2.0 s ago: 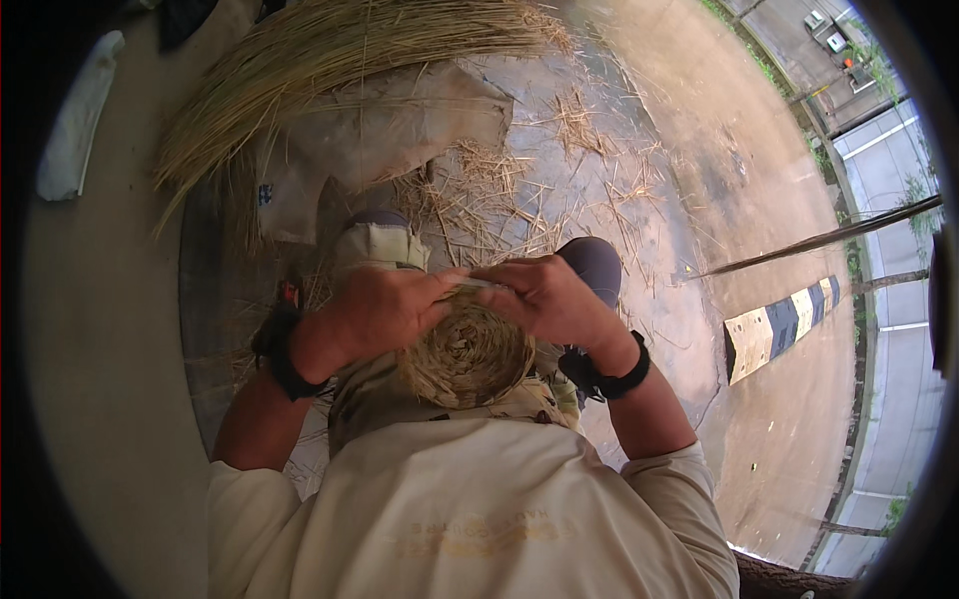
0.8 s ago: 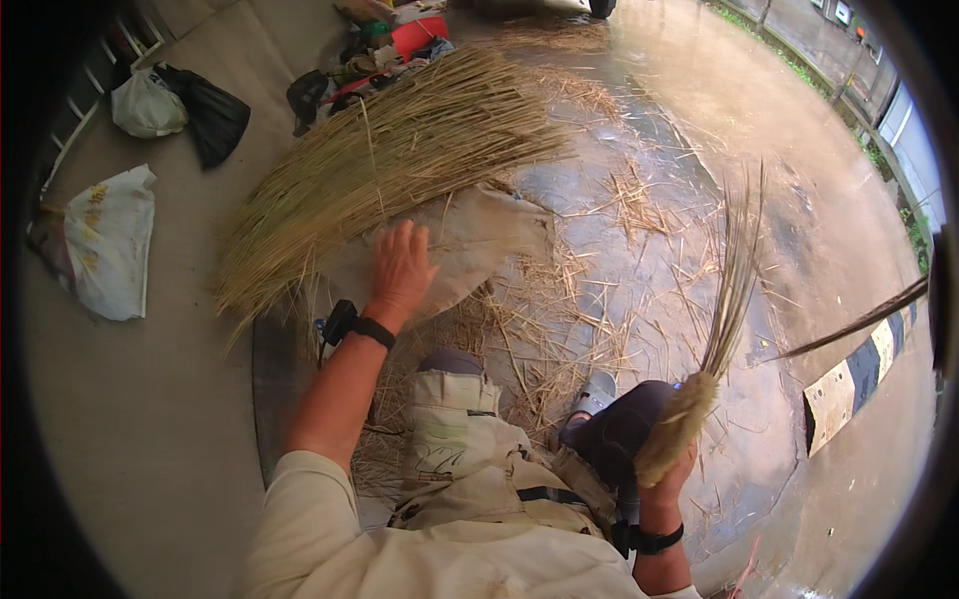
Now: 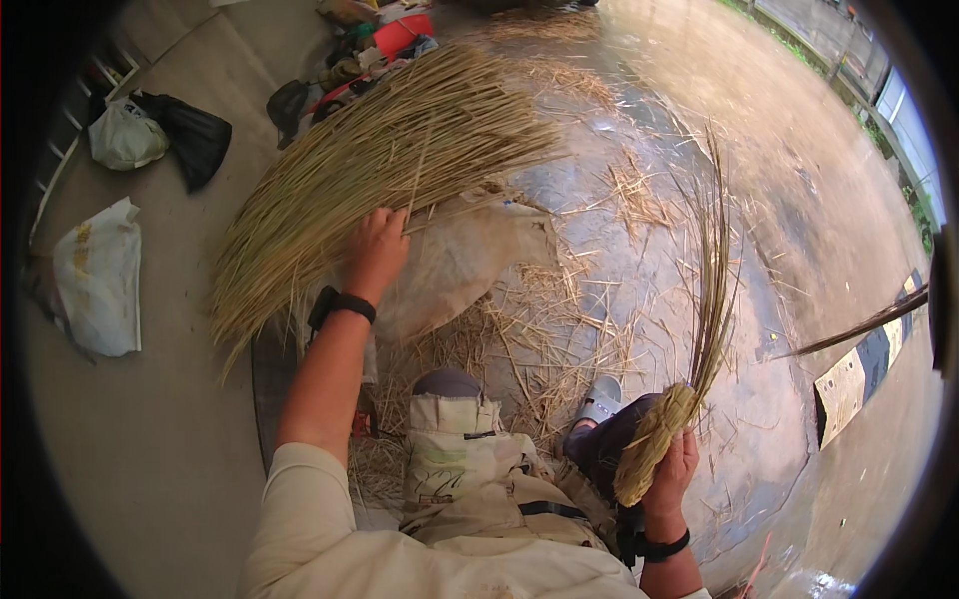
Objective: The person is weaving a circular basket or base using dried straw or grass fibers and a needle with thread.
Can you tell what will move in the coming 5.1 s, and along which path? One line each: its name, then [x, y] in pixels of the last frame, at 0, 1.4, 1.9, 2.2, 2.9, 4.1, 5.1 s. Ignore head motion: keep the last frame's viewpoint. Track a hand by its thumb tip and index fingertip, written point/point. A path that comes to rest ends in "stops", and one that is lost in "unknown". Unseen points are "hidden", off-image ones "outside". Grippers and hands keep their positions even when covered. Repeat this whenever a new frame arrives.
coiled straw basket: [655, 443] [647, 443] [645, 437] [644, 436] [535, 466] [578, 488] [530, 529]
small bunch of straw strands: hidden [425, 193] [423, 222] [409, 197] [242, 281] [429, 491] [421, 453]
left hand: [399, 236]/[399, 207] [432, 207]/[429, 202] [429, 237]/[423, 220] [418, 214]/[413, 189] [230, 334]/[206, 313] [531, 478]/[541, 463] [504, 504]/[509, 474]
right hand: [677, 428]/[665, 415] [675, 429]/[661, 417] [672, 426]/[657, 414] [671, 425]/[657, 414] [572, 441]/[580, 432] [604, 476]/[622, 466] [549, 496]/[556, 474]

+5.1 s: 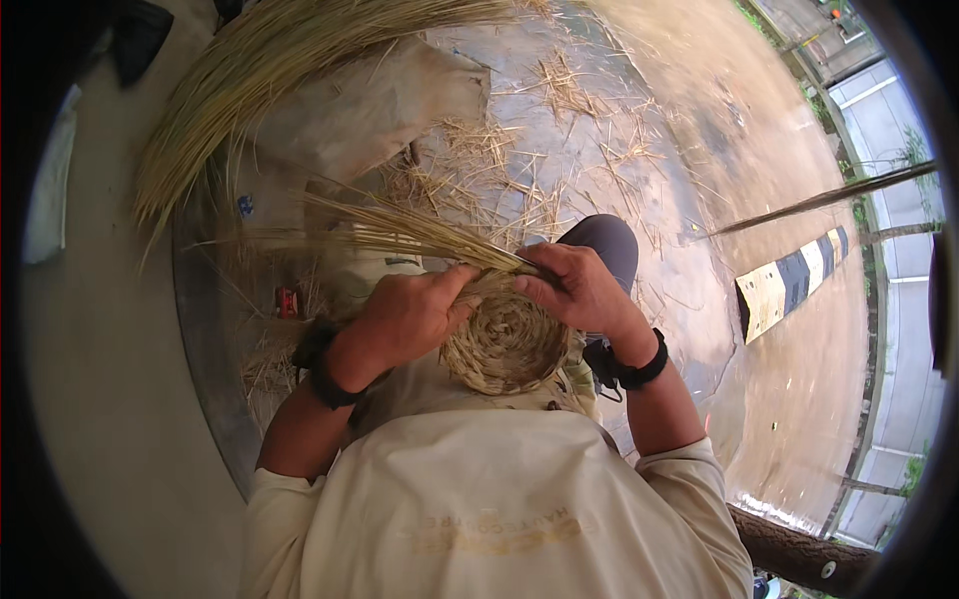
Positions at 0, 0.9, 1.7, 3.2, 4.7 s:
small bunch of straw strands: [375, 255] [333, 271] [333, 266] [371, 276] [370, 274]
left hand: [470, 308]/[473, 269] [449, 277]/[435, 254] [462, 274]/[458, 253] [372, 277]/[368, 261] [447, 267]/[480, 223]
right hand: [520, 287]/[523, 266] [490, 249]/[502, 247] [489, 258]/[491, 265] [496, 267]/[500, 262] [490, 275]/[493, 266]

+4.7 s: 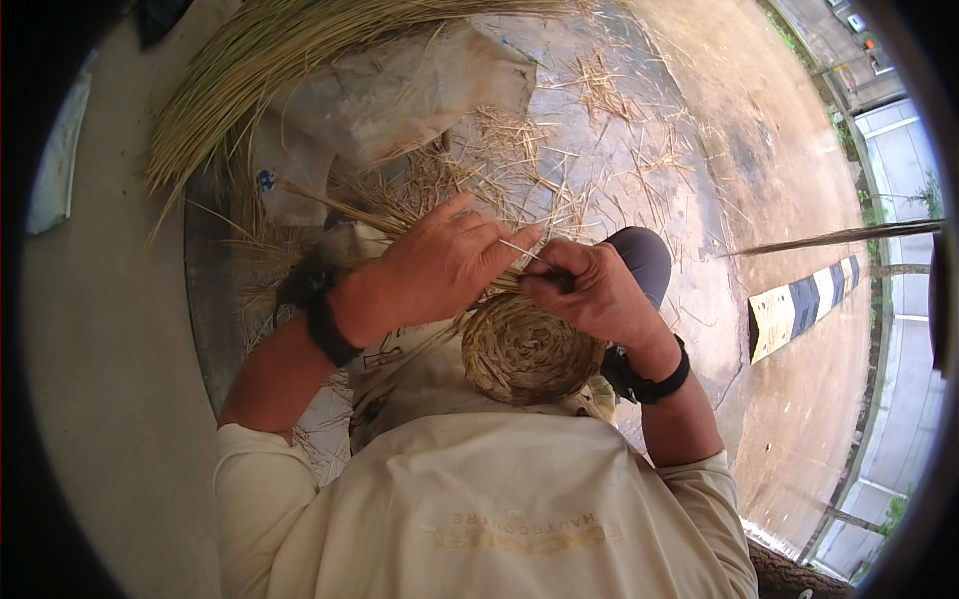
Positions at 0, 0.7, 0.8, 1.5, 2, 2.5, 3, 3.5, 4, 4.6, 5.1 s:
coiled straw basket: [530, 344] [534, 347] [536, 348] [555, 336] [537, 325] [321, 203] [408, 250] [487, 283] [517, 291] [491, 322] [490, 317]
small bunch of straw strands: [405, 274] [396, 299] [395, 305] hidden hidden hidden hidden hidden hidden [317, 316] [312, 299]
metal needle with thread: [518, 249] [515, 299] [518, 301] [530, 332] [497, 352] [764, 319] [535, 328] [463, 293] [463, 292] [517, 272] [496, 244]
left hand: [486, 273]/[528, 232] [510, 306]/[495, 286] [512, 306]/[501, 290] [518, 302]/[527, 270] [506, 296]/[494, 282] [272, 196]/[267, 185] [352, 239]/[344, 221] [423, 265]/[420, 244] [445, 288]/[440, 263] [455, 304]/[463, 279] [459, 300]/[465, 283]
right hand: [532, 289]/[536, 279] [542, 305]/[546, 281] [547, 309]/[551, 285] [516, 360]/[491, 364] [520, 395]/[498, 375] [778, 329]/[772, 313] [561, 357]/[551, 347] [480, 333]/[481, 316] [475, 296]/[473, 297] [521, 293]/[539, 291] [557, 246]/[536, 220]

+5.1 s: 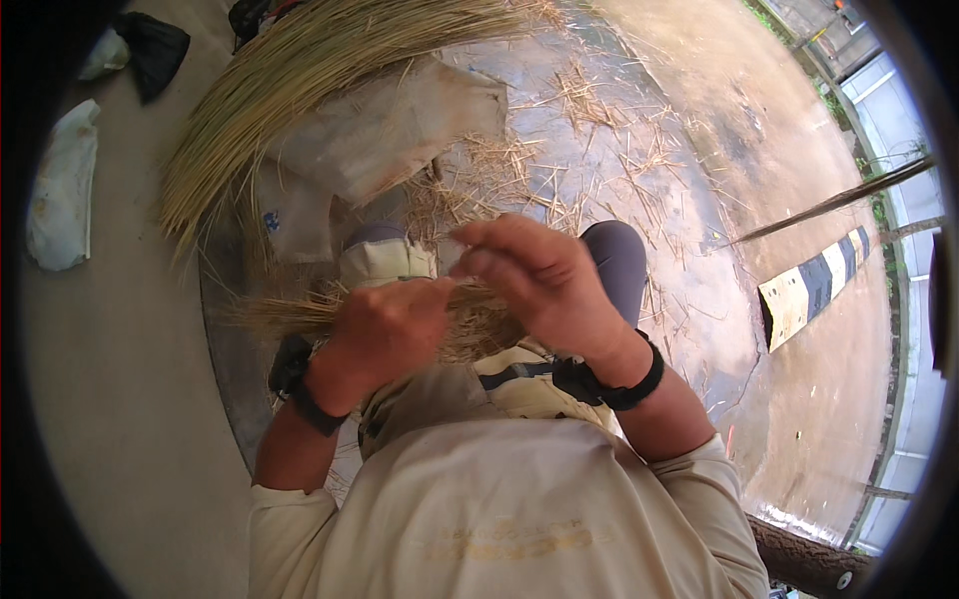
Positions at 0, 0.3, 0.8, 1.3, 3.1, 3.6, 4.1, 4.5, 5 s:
coiled straw basket: [472, 319] [331, 265] [332, 299] [481, 343] [481, 333] [383, 282] [384, 269] [459, 290] [480, 279]
small bunch of straw strands: [312, 311] [207, 319] [191, 346] [306, 319] hidden hidden hidden hidden hidden
metal needle with thread: [453, 244] [697, 285] [780, 291] [533, 290] [425, 426] [747, 243] [657, 293] [440, 304] [440, 291]
left hand: [442, 306]/[445, 289] [292, 257]/[287, 241] [295, 283]/[291, 265] [443, 313]/[468, 274] [436, 318]/[440, 289] [332, 267]/[320, 235] [332, 262]/[322, 259] [402, 281]/[394, 268] [424, 283]/[414, 276]
right hand: [506, 239]/[488, 220] [710, 298]/[704, 277] [781, 294]/[777, 290] [542, 303]/[526, 295] [439, 425]/[408, 406] [764, 247]/[756, 228] [658, 316]/[650, 301] [463, 330]/[461, 320] [451, 316]/[457, 313]

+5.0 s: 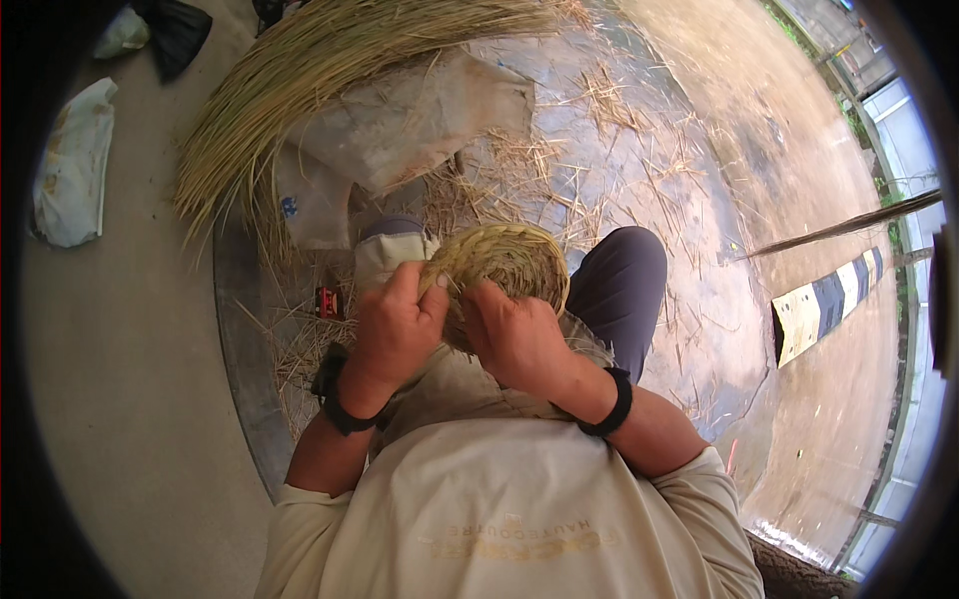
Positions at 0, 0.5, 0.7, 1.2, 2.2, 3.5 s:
coiled straw basket: [499, 280] [513, 307] [504, 333] [496, 332] [451, 338] [510, 351]
small bunch of straw strands: hidden hidden [343, 323] [328, 323] [278, 326] [379, 328]
metal needle with thread: [457, 291] [467, 290] [496, 248] [503, 223] [572, 272] [539, 304]
left hand: [442, 282]/[432, 274] [453, 297]/[453, 275] [459, 316]/[464, 299] [456, 311]/[464, 288] [403, 304]/[412, 272] [457, 323]/[466, 292]
right hand: [468, 316]/[473, 313] [486, 310]/[485, 306] [504, 276]/[510, 269] [524, 238]/[506, 215] [594, 302]/[575, 272] [527, 322]/[540, 311]

